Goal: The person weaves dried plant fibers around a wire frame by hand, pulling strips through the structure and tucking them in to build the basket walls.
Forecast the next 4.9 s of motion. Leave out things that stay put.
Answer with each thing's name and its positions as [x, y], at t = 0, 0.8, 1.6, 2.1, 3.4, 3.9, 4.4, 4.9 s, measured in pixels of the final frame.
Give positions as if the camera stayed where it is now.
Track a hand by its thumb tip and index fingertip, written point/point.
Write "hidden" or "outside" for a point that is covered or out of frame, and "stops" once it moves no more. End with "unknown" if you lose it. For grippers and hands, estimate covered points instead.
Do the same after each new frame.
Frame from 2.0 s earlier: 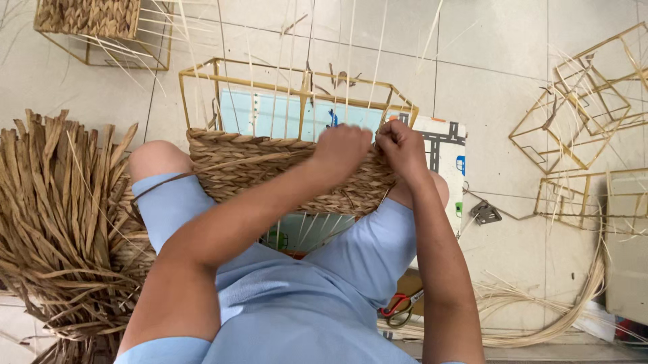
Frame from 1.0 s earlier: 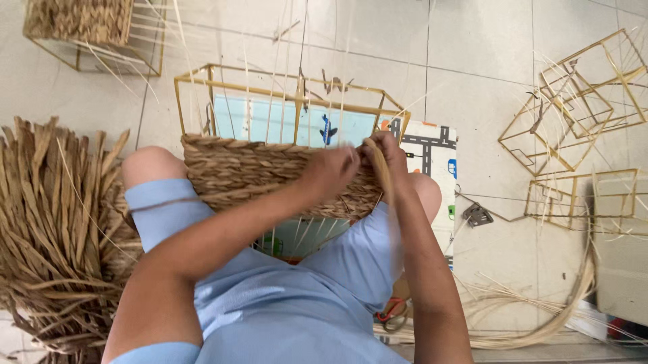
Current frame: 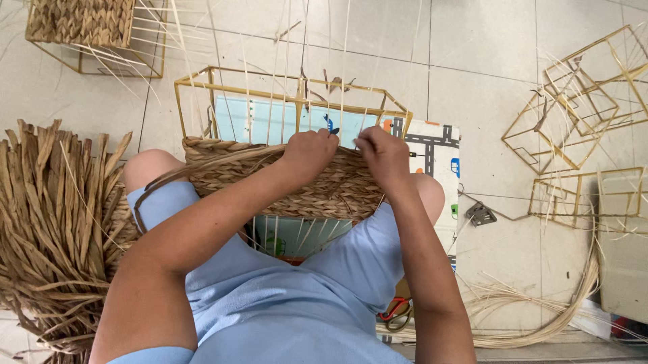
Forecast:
partly woven gold wire basket: [290, 156] [293, 155] [293, 152] [295, 151] [297, 158] [302, 154] stops
dried fiber strip with dark hooked tip: [235, 157] [254, 178] [238, 164] [232, 171] hidden [256, 186] [265, 190] [264, 185]
thin dried fiber strip: [238, 153] [274, 172] [248, 161] [242, 163] hidden [214, 151] stops
left hand: [323, 152]/[327, 142] [350, 132]/[346, 134] [321, 157]/[323, 152] [316, 144]/[313, 140] [304, 148]/[305, 141] [154, 154]/[158, 156] [78, 232]/[75, 241] [52, 227]/[43, 237]
right hand: [357, 142]/[360, 138] [354, 158]/[355, 153] [347, 139]/[344, 134] [335, 141]/[340, 138] [334, 147]/[331, 143] [342, 136]/[341, 134] [364, 143]/[367, 139] [362, 154]/[362, 149]

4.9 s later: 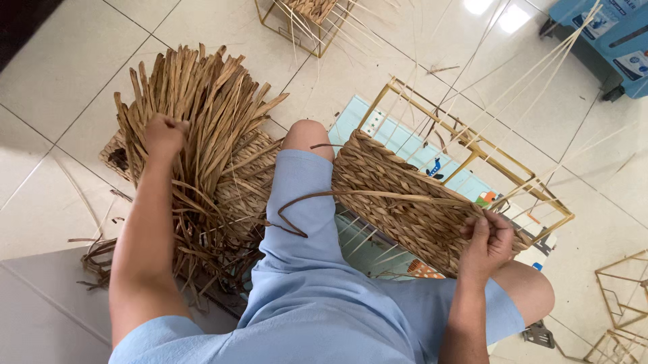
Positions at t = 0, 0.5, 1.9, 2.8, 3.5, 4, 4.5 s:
dried fiber strip with dark hooked tip: [375, 193] [397, 198] hidden [354, 192] [356, 153] [432, 96] [463, 238]
long tan fiber strip: [174, 152] [256, 178] [381, 159] [389, 150] [370, 148] [356, 170] [357, 179]
left hand: [188, 126]/[177, 130] [316, 198]/[333, 191] [441, 196]/[450, 194] [440, 207]/[453, 197] [426, 176]/[429, 175] [451, 186]/[453, 180] [458, 192]/[481, 173]
right hand: [483, 219]/[486, 214] [373, 232]/[366, 202] [483, 216]/[487, 213] [472, 188]/[473, 192] [447, 191]/[453, 188] [455, 196]/[459, 194] [446, 192]/[449, 187]

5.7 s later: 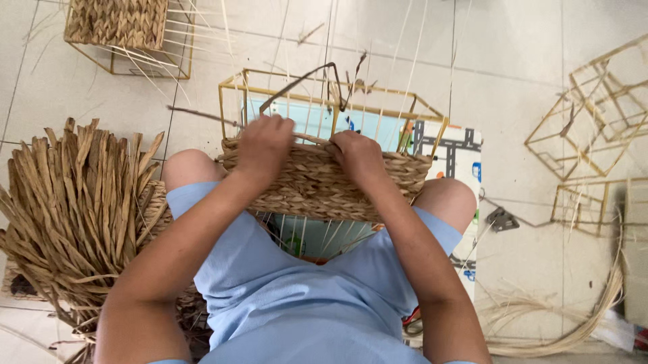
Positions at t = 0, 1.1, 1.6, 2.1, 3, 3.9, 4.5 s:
dried fiber strip with dark hooked tip: [329, 67] [339, 54] [296, 195] [299, 177] [319, 191] [268, 206] [325, 164]
long tan fiber strip: [253, 127] [275, 102] [275, 106] [264, 75] [399, 128] [239, 152] [240, 146]
left hand: [289, 132]/[289, 129] [296, 151]/[299, 139] [251, 249]/[245, 239] [325, 119]/[332, 111] [316, 193]/[327, 176] [185, 152]/[190, 148] [337, 169]/[321, 157]
right hand: [332, 144]/[335, 141] [339, 135]/[344, 139] [338, 129]/[342, 125] [337, 132]/[338, 130] [333, 135]/[347, 137] [340, 145]/[340, 135] [347, 141]/[344, 135]

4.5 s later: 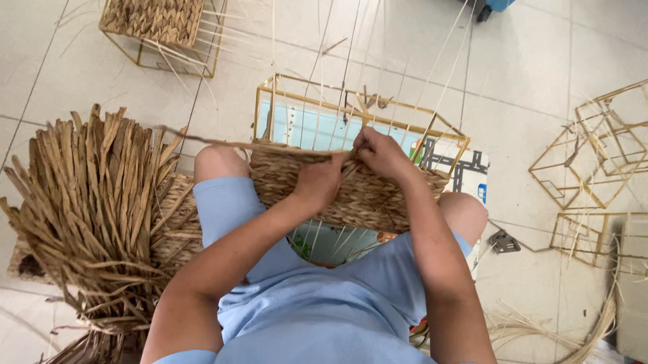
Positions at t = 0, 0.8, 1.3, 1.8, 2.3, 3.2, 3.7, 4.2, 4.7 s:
dried fiber strip with dark hooked tip: [339, 172] [247, 149] [280, 109] [279, 108] [297, 187] [247, 149] [247, 149] [255, 166] [234, 172]
long tan fiber strip: [258, 148] [252, 150] [243, 147] [297, 192] [320, 139] [277, 147] [252, 152] [260, 173] [234, 146]
left hand: [350, 177]/[335, 165] [327, 149]/[329, 141] [324, 156]/[324, 152] [342, 151]/[340, 139] [323, 161]/[332, 140] [316, 149]/[320, 144] [318, 150]/[320, 145] [326, 127]/[324, 130] [301, 141]/[306, 126]
right hand: [362, 151]/[359, 145] [363, 148]/[360, 142] [343, 149]/[349, 145] [352, 153]/[354, 150] [344, 149]/[346, 147] [344, 139]/[344, 132] [332, 142]/[339, 142] [342, 149]/[343, 143] [334, 149]/[330, 143]

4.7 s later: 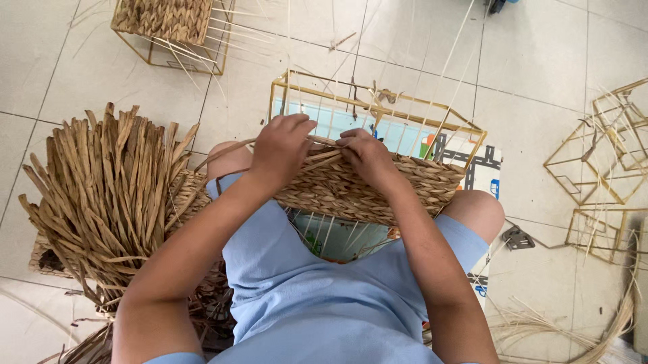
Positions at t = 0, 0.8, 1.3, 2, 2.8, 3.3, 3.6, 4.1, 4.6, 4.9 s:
partly woven gold wire basket: [370, 159] [367, 160] [371, 155] [370, 154] [381, 161] [391, 162] stops
dried fiber strip with dark hooked tip: [243, 170] [251, 150] [264, 116] [285, 97] [254, 139] [260, 141] [280, 179] [284, 182] [261, 164] [248, 154]
long tan fiber strip: [243, 145] [236, 155] [235, 153] [244, 170] [234, 152] [295, 87] [264, 146] [214, 118] [249, 151] [244, 150]
left hand: [310, 139]/[315, 124] [317, 149]/[322, 144] [316, 146]/[319, 139] [330, 168]/[333, 165] [307, 138]/[309, 133] [328, 144]/[332, 134] [324, 138]/[323, 142] [302, 141]/[306, 132] [308, 163]/[308, 153] [298, 145]/[305, 142]

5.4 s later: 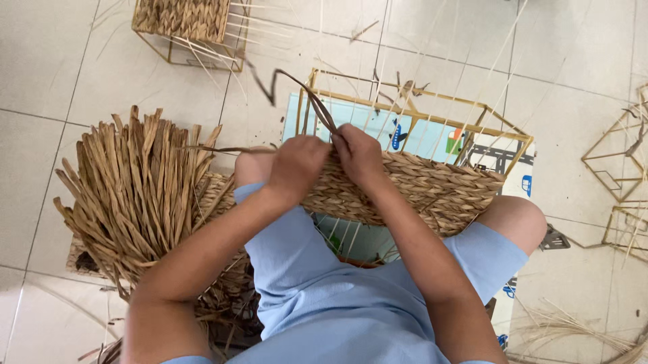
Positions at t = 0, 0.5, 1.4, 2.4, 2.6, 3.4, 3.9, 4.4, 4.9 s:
partly woven gold wire basket: [407, 162] [405, 162] [397, 162] [392, 161] [380, 166] [380, 166] [386, 158] [393, 155] [397, 160]
dried fiber strip with dark hooked tip: [294, 79] [262, 122] [259, 143] [259, 145] [262, 141] stops
long tan fiber strip: [258, 151] [260, 169] [263, 199] [263, 202] [257, 201] [257, 201] [318, 159] hidden hidden
wide brown fiber strip: hidden hidden hidden [146, 151] [177, 136] [259, 128] [220, 173] [219, 168] [235, 179]
left hand: [323, 152]/[329, 142] [322, 155]/[324, 145] [146, 196]/[149, 194] [148, 157]/[154, 156] [172, 147]/[183, 139] [52, 238]/[56, 237] [313, 151]/[317, 144] [325, 146]/[327, 138] [323, 148]/[316, 147]
right hand: [334, 139]/[338, 138] [330, 144]/[331, 138] [340, 138]/[345, 126] [334, 153]/[331, 150] [323, 139]/[322, 121] [398, 88]/[383, 94] [341, 140]/[342, 138] [332, 159]/[330, 154] [337, 135]/[341, 134]

